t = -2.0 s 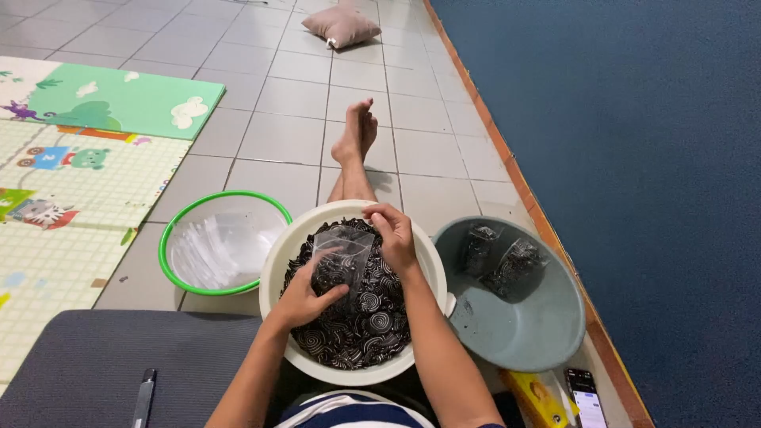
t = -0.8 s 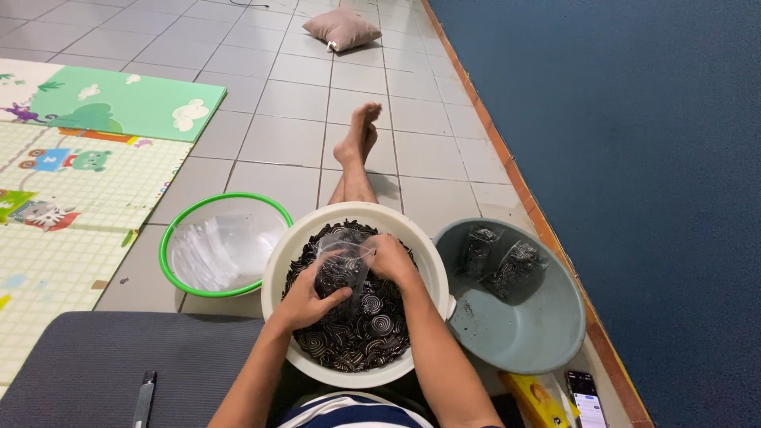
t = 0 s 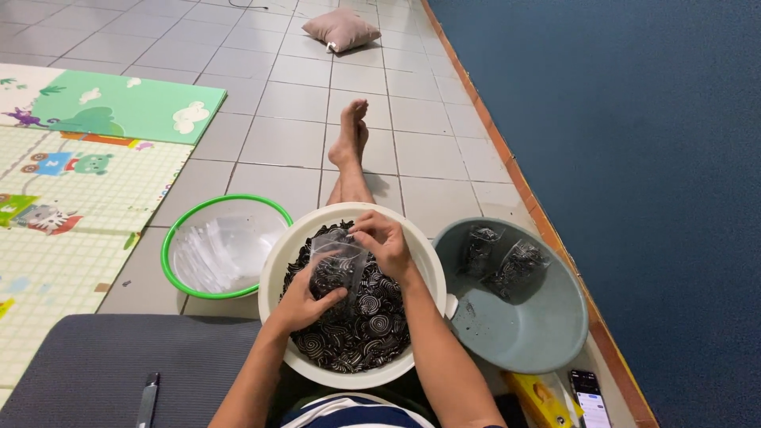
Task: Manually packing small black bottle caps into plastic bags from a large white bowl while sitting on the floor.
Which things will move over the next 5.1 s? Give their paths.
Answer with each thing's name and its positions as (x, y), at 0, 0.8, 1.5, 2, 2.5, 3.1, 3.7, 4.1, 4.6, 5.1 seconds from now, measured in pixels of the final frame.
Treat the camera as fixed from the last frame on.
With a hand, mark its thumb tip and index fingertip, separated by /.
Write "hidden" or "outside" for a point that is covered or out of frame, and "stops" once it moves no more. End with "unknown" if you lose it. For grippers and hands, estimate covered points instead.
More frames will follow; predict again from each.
right hand: (355, 234)/(351, 232) (368, 254)/(367, 251) (358, 228)/(362, 216) (366, 236)/(363, 222) (365, 259)/(362, 253) (362, 263)/(370, 267) (361, 220)/(363, 212) (348, 232)/(345, 230) (368, 241)/(365, 233) (362, 262)/(372, 268)

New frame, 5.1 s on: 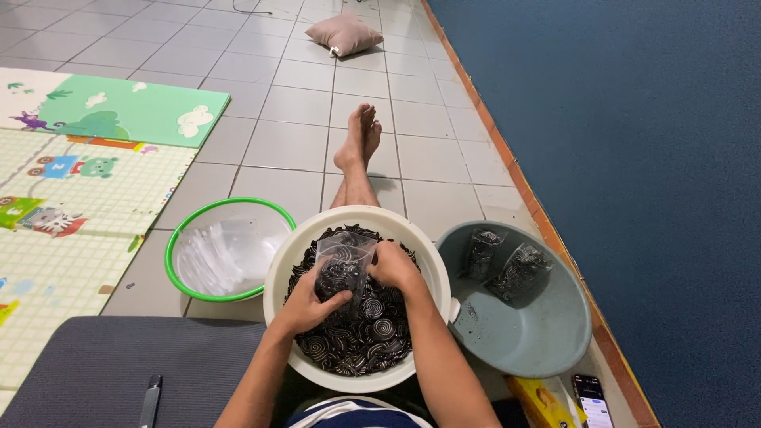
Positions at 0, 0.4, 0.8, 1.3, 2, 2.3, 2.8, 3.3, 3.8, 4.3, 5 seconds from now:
right hand: (366, 265)/(375, 271) (364, 227)/(362, 220) (365, 230)/(357, 224) (363, 270)/(370, 273) (370, 273)/(366, 267) (369, 231)/(364, 224) (375, 251)/(369, 235) (371, 270)/(365, 261) (358, 241)/(348, 237) (369, 274)/(363, 261) (367, 268)/(369, 267)

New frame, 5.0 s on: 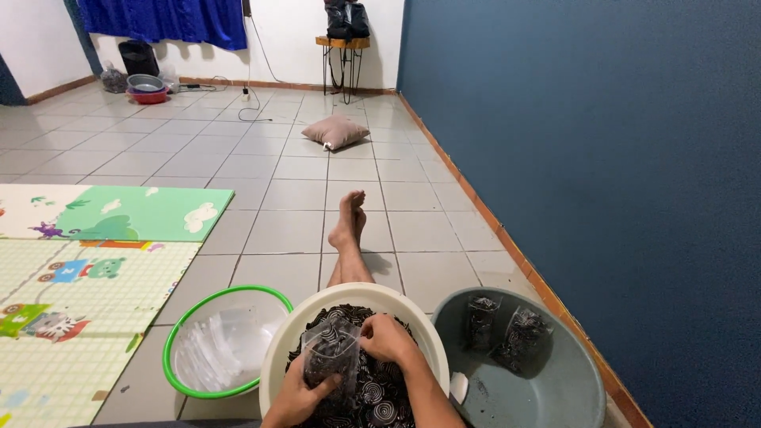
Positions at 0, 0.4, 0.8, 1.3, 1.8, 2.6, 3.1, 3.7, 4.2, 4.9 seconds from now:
right hand: (364, 343)/(366, 342) (365, 333)/(363, 324) (367, 307)/(362, 295) (345, 319)/(337, 313) (368, 320)/(363, 305) (374, 359)/(373, 351) (357, 315)/(358, 302) (370, 306)/(356, 301) (366, 361)/(359, 342) (358, 307)/(357, 299)

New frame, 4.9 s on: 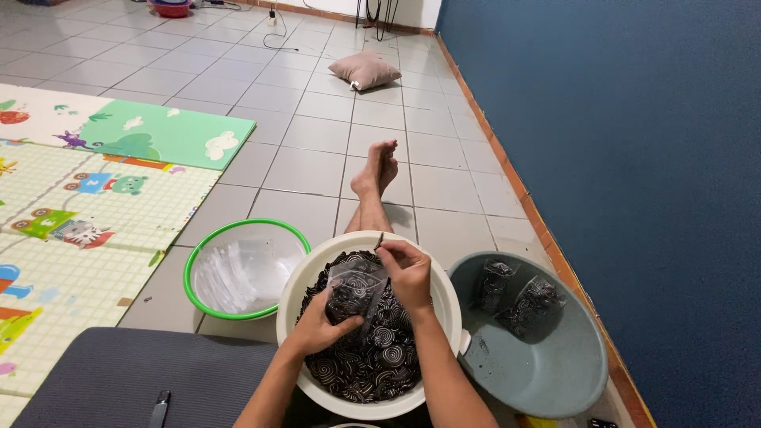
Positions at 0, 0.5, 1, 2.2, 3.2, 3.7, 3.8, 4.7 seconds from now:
small black spiral piece: (379, 240) (361, 265) hidden hidden hidden hidden hidden hidden
right hand: (379, 254)/(379, 246) (372, 268)/(365, 265) (390, 269)/(369, 258) (389, 308)/(386, 302) (389, 259)/(377, 245) (380, 311)/(379, 294) (380, 312)/(381, 298) (389, 314)/(386, 305)

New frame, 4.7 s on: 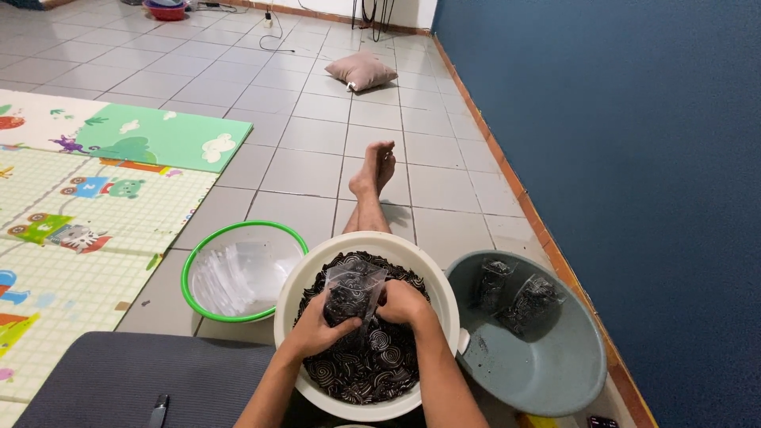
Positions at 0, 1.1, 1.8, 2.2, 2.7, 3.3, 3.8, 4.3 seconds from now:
left hand: (361, 324)/(358, 290) (359, 324)/(357, 291) (360, 326)/(358, 291) (360, 326)/(359, 293) (361, 325)/(359, 290) (361, 324)/(357, 287) (359, 325)/(357, 297) (340, 298)/(328, 251)
right hand: (387, 313)/(384, 305) (377, 273)/(372, 259) (386, 261)/(373, 255) (387, 305)/(386, 299) (390, 315)/(386, 309) (386, 253)/(387, 244) (367, 276)/(360, 265) (365, 275)/(358, 280)

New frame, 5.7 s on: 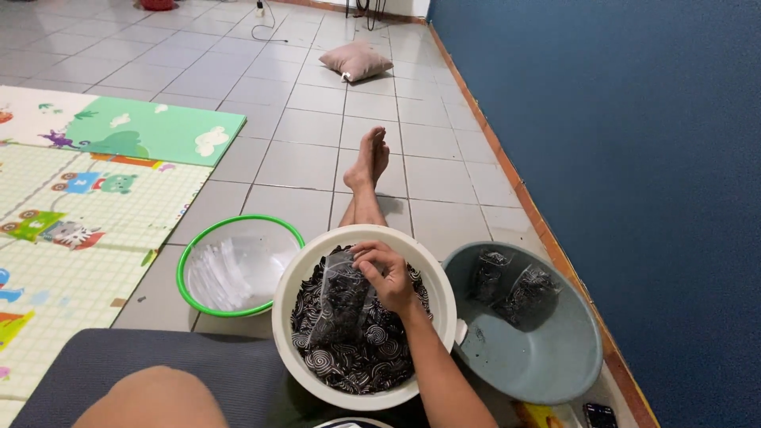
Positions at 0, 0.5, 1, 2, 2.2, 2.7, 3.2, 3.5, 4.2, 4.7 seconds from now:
clear plastic bag of black spiral pieces: (339, 300) (338, 301) (337, 300) (349, 288) (350, 287) (350, 288) (347, 289) (345, 286) (347, 293) (348, 293)
right hand: (359, 264)/(353, 269) (357, 264)/(351, 271) (357, 266)/(351, 270) (392, 256)/(384, 252) (378, 293)/(377, 286) (378, 296)/(376, 290) (369, 264)/(365, 256) (389, 256)/(379, 241) (389, 306)/(384, 297) (390, 309)/(381, 302)

